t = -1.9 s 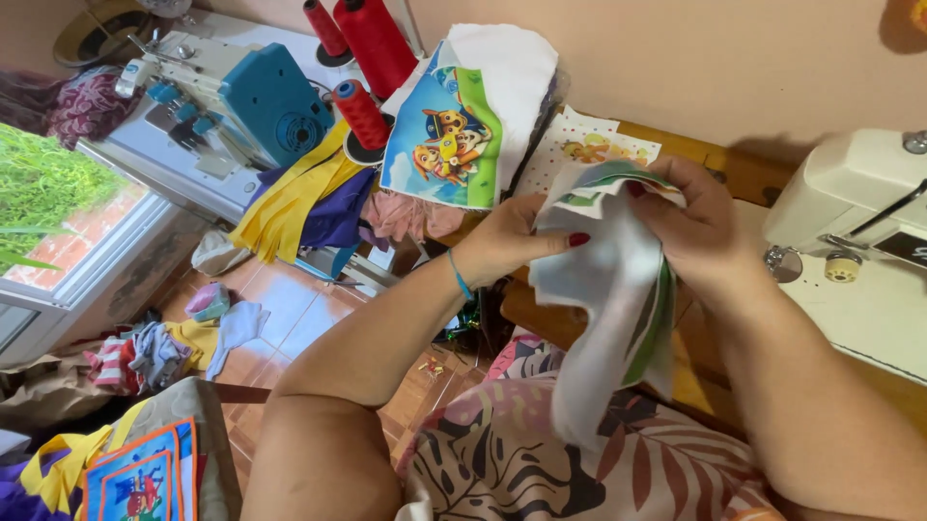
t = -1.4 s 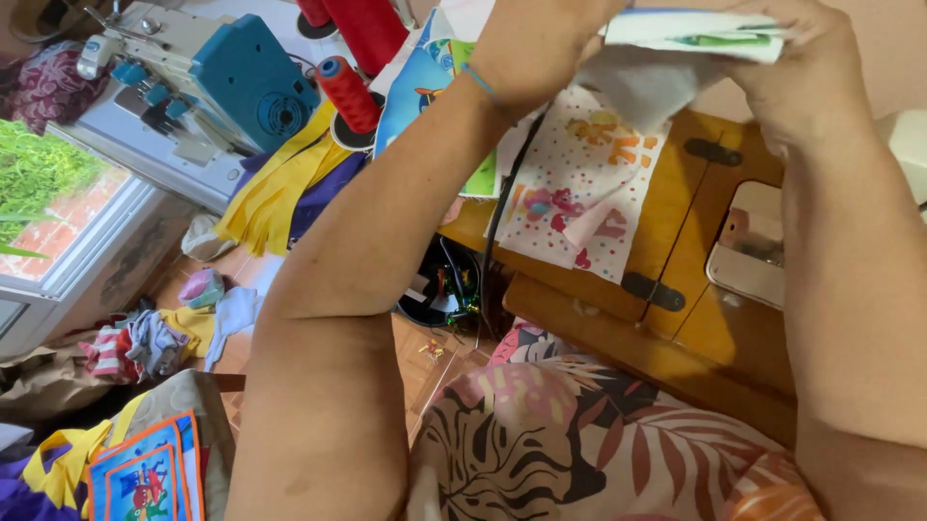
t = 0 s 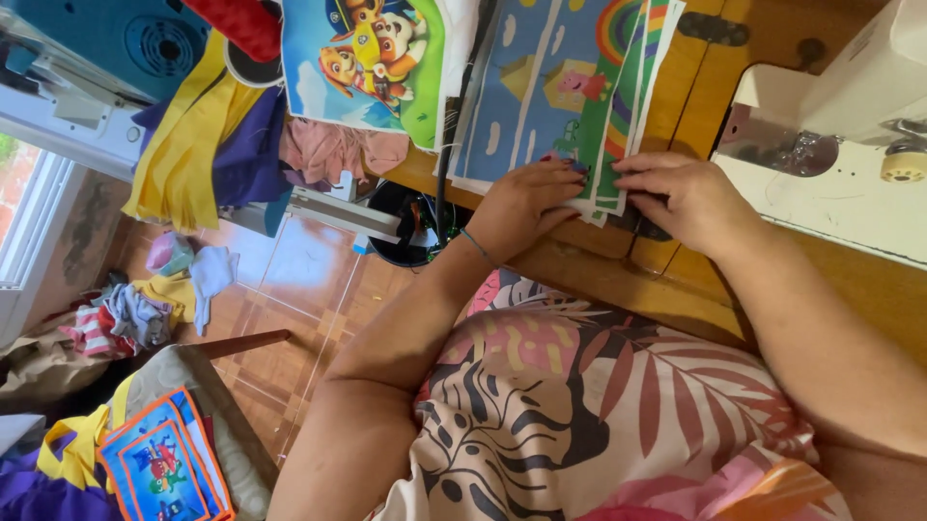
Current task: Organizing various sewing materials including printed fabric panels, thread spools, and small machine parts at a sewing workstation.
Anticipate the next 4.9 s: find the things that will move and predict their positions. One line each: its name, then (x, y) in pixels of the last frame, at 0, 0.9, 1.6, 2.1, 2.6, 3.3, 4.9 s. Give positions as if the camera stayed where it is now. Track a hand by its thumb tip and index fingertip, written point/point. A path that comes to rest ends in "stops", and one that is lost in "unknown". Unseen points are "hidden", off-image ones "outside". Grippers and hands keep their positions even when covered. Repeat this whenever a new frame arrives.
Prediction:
Peppa Pig printed fabric panels: (558, 94) (556, 86) (561, 29) (573, 65) (545, 112) (718, 268) (741, 281)
Paw Patrol printed fabric panels: hidden hidden (557, 146) (557, 146) (557, 146) (558, 92) outside
left hand: (576, 209)/(584, 186) (583, 182)/(580, 156) (512, 10)/(509, 30) (574, 147)/(581, 132) (567, 214)/(580, 198) (531, 215)/(559, 181) outside
right hand: (634, 197)/(616, 183) (621, 145)/(610, 142) (595, 197)/(577, 167) (674, 69)/(598, 96) (589, 58)/(601, 56) (784, 270)/(801, 255) (801, 290)/(856, 356)

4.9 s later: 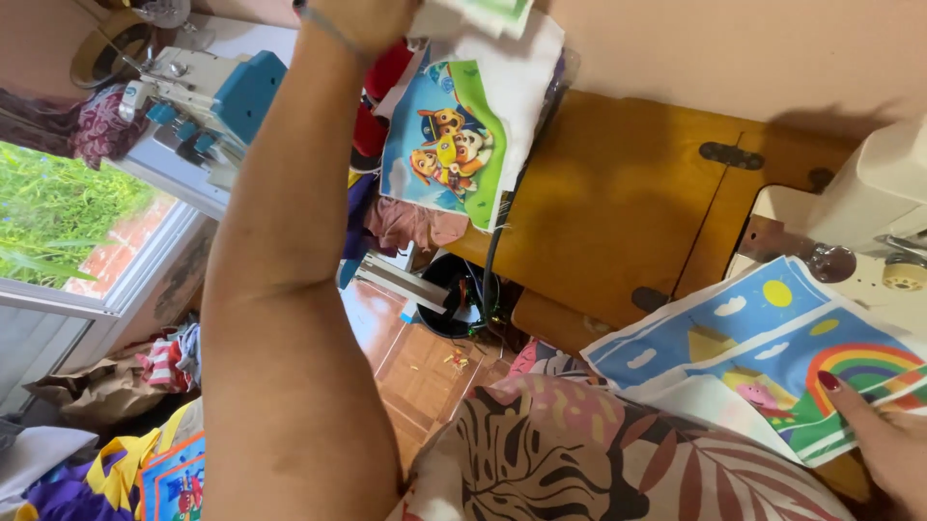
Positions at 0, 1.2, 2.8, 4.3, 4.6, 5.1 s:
Peppa Pig printed fabric panels: (768, 362) (706, 338) (631, 205) (643, 218) stops
Paw Patrol printed fabric panels: (478, 14) (457, 90) stops
left hand: (429, 18)/(438, 29) (638, 293)/(636, 278) (669, 235)/(683, 184) outside outside outside
right hand: (829, 375)/(893, 448) (775, 350)/(779, 328) outside outside (919, 284)/(912, 286) outside

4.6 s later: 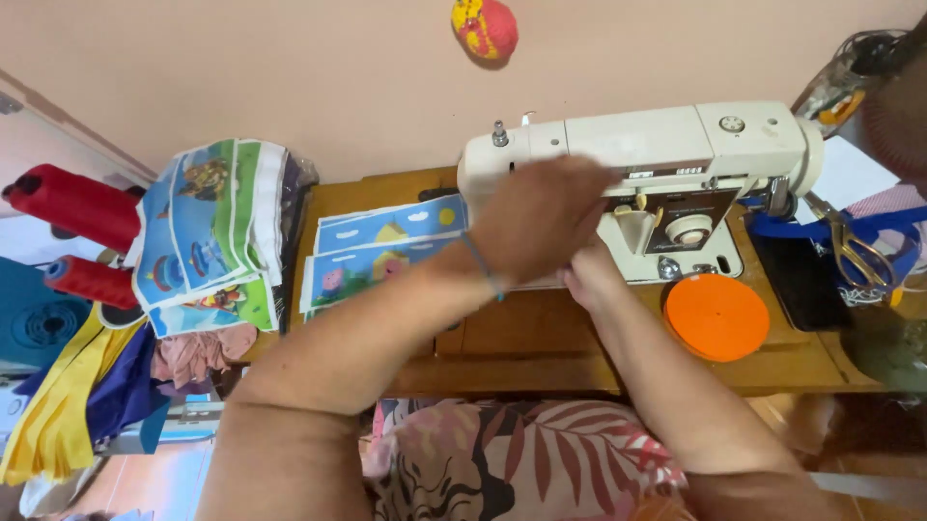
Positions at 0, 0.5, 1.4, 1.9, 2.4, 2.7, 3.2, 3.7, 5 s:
orange thread cone: hidden (680, 379) outside (601, 393) (650, 447) (633, 408) (595, 494) (588, 359) (605, 244)
left hand: (601, 200)/(610, 184) (618, 452)/(610, 440) (571, 418)/(542, 426) (570, 455)/(547, 453) (573, 424)/(554, 433) (576, 419)/(563, 417) (570, 396)/(557, 396) (555, 397)/(560, 308) (442, 310)/(425, 273)
right hand: (557, 242)/(559, 244) (685, 421)/(680, 363) outside/(604, 486) (614, 453)/(612, 409) (642, 460)/(643, 404) (626, 447)/(626, 373) (615, 496)/(592, 429) (601, 397)/(601, 344) (474, 318)/(478, 276)

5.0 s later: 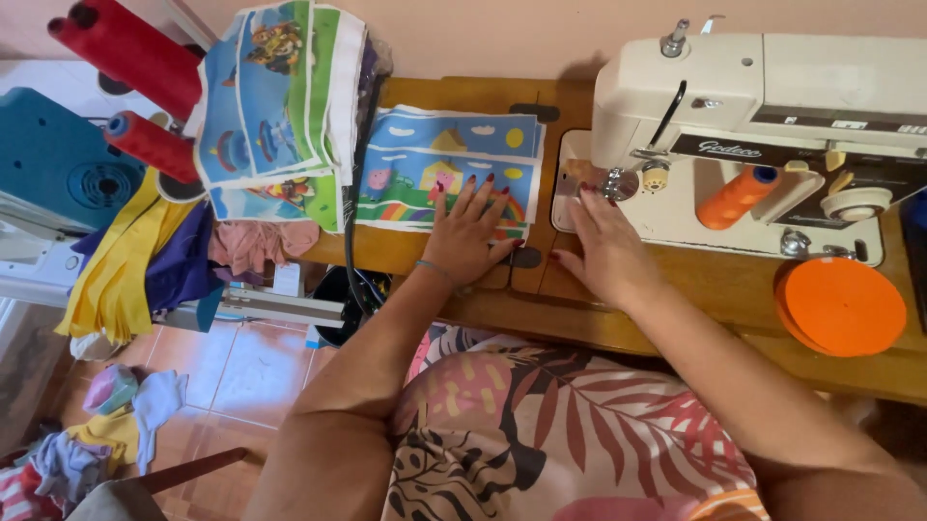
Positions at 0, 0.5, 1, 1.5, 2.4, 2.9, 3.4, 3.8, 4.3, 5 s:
small bobbin with orange thread: hidden hidden hidden hidden (614, 272) (602, 272) (722, 251) (715, 262) (679, 286) (668, 283)
metal bobbin case: hidden hidden hidden hidden (609, 269) (598, 270) (550, 229) (556, 241) (567, 260) (567, 260)
metal sewing machine slide plate: (578, 178) (553, 174) hidden hidden (550, 181) stops
left hand: (518, 240)/(505, 196) (514, 185)/(517, 165) (615, 183)/(603, 180) (606, 174)/(592, 182) (604, 278)/(615, 252) (595, 282)/(601, 259) (552, 241)/(544, 221) (608, 294)/(607, 222) (655, 281)/(639, 306) (656, 326)/(670, 274)
right hand: (558, 255)/(571, 210) (525, 216)/(526, 177) (626, 239)/(625, 229) (628, 227)/(627, 219) (616, 275)/(603, 254) (609, 277)/(595, 262) (712, 261)/(717, 243) (712, 274)/(726, 248) (682, 293)/(689, 277) (670, 292)/(679, 266)

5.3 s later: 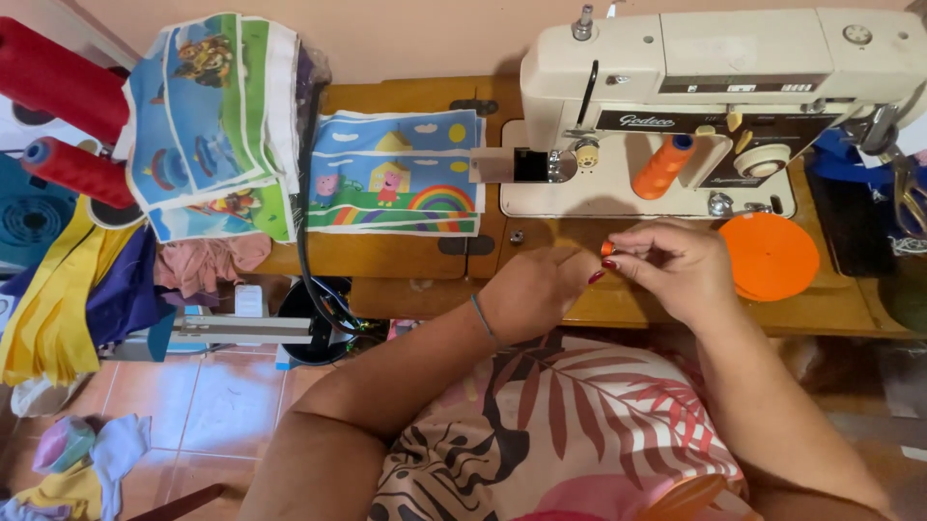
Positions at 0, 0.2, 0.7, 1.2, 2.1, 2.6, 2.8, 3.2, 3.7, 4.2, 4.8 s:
orange thread cone: (662, 166) (662, 166) (662, 166) (662, 166) (662, 166) (662, 166) (662, 166) (662, 166) (662, 166) (662, 166) (564, 229)
small bobbin with orange thread: (607, 250) (591, 272) (581, 285) (593, 262) (578, 268) (579, 263) (577, 267) (570, 269) (582, 278) (559, 260) (511, 241)
left hand: (584, 279)/(588, 265) (582, 266)/(584, 265) (588, 263)/(595, 271) (579, 288)/(581, 288) (563, 275)/(560, 274) (566, 281)/(563, 279) (564, 280)/(568, 274) (560, 272)/(569, 252) (587, 282)/(607, 256) (571, 274)/(573, 253) (519, 250)/(517, 230)
right hand: (610, 261)/(615, 239) (598, 283)/(599, 262) (593, 286)/(589, 279) (598, 271)/(601, 253) (585, 274)/(586, 262) (588, 268)/(588, 257) (585, 271)/(585, 260) (580, 279)/(581, 262) (589, 277)/(580, 259) (637, 219)/(633, 212) (558, 245)/(580, 213)

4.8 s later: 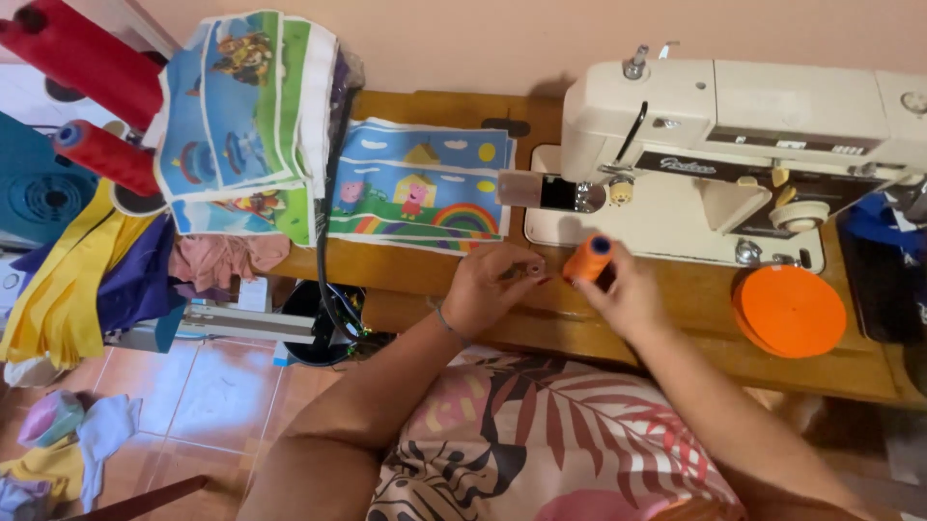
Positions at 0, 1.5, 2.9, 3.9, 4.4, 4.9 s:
small bobbin with orange thread: (535, 269) (501, 243) (568, 266) (609, 255) (610, 252) (598, 241)
left hand: (542, 279)/(542, 259) (508, 247)/(503, 229) (574, 269)/(565, 254) (613, 260)/(606, 247) (598, 278)/(594, 220) (597, 271)/(597, 221)

